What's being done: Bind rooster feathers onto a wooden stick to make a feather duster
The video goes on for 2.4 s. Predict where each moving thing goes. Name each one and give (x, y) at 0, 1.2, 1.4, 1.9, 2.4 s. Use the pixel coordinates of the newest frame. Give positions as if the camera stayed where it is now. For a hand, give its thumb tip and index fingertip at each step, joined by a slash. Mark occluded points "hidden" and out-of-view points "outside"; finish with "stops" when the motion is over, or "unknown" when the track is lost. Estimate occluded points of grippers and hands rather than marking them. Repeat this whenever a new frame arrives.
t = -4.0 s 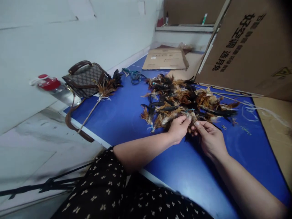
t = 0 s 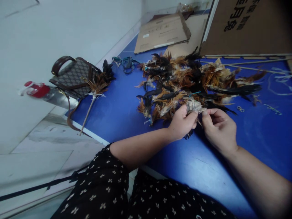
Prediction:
small bunch of rooster feathers with pale quill ends: (193, 111) (193, 111) (194, 112) (200, 119) (200, 122)
left hand: (203, 110)/(195, 112) (204, 111)/(194, 111) (208, 112)/(197, 112) (214, 118)/(208, 119) (212, 116)/(206, 124)
right hand: (201, 112)/(202, 113) (226, 107)/(224, 102) (208, 114)/(206, 109) (208, 115)/(207, 113) (208, 118)/(200, 110)

